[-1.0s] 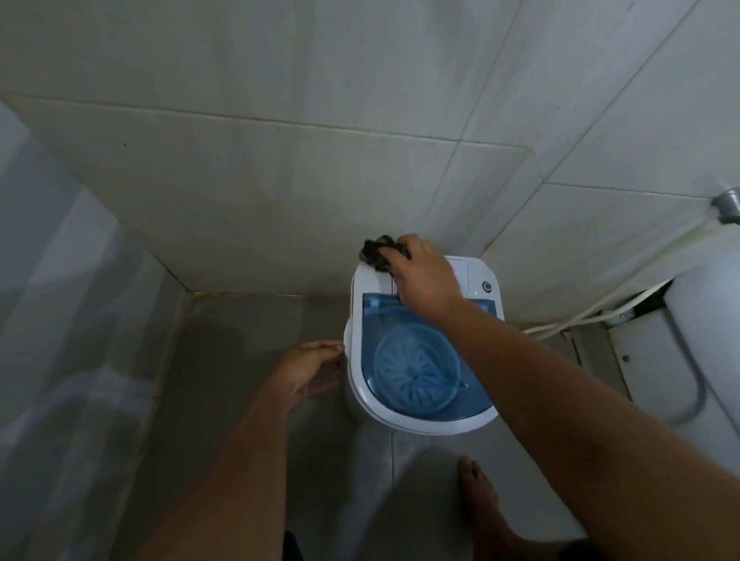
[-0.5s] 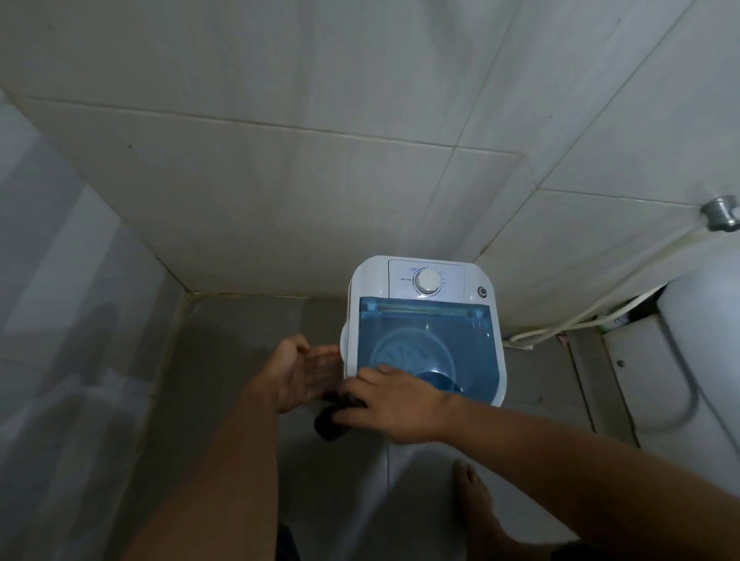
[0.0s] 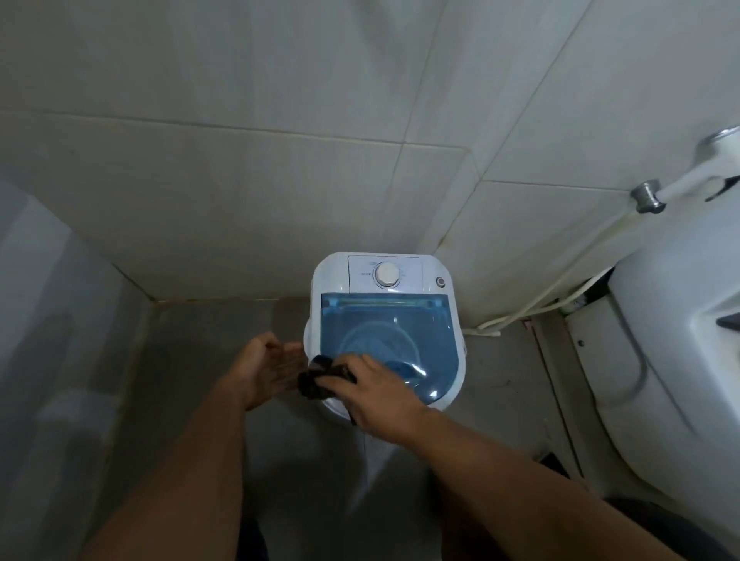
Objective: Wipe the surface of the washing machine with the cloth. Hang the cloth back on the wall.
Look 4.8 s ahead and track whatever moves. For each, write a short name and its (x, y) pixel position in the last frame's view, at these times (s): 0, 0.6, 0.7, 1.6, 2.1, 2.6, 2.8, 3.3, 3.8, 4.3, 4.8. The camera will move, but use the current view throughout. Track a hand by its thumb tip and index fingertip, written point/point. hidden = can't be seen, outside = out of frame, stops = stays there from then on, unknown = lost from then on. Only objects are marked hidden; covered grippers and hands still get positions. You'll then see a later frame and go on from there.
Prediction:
dark plaid cloth: (323, 379) (380, 376) (340, 392) (332, 404) (308, 316) (304, 291) (306, 310) (292, 292) (297, 330) (408, 483) hidden
left hand: (283, 346)/(307, 351) (308, 341)/(305, 346) (308, 342)/(304, 346) (284, 316)/(306, 348) (238, 308)/(306, 350) (304, 343)/(307, 347) (305, 349)/(309, 351) (307, 352)/(306, 354) (269, 349)/(283, 352) (302, 340)/(310, 342) unknown
right hand: (340, 400)/(318, 376) (388, 397)/(379, 369) (353, 418)/(339, 386) (353, 431)/(328, 401) (323, 329)/(305, 305) (322, 304)/(301, 277) (324, 321)/(303, 298) (310, 312)/(291, 284) (319, 352)/(295, 326) (382, 459)/(376, 411) unknown

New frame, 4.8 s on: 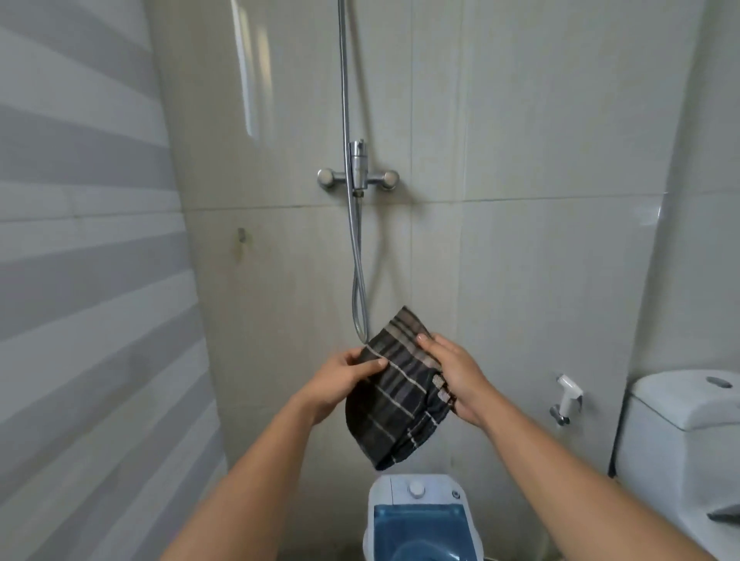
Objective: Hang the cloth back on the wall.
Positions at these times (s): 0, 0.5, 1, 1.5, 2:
dark plaid cloth: (398, 391) (343, 322) (273, 286) (241, 262) (250, 273)
left hand: (390, 365)/(389, 364) (341, 287)/(341, 288) (240, 250)/(240, 243) (214, 247)/(230, 233) (231, 260)/(240, 259)
right hand: (417, 340)/(406, 343) (355, 289)/(351, 263) (283, 258)/(275, 256) (245, 234)/(241, 232) (249, 245)/(245, 246)

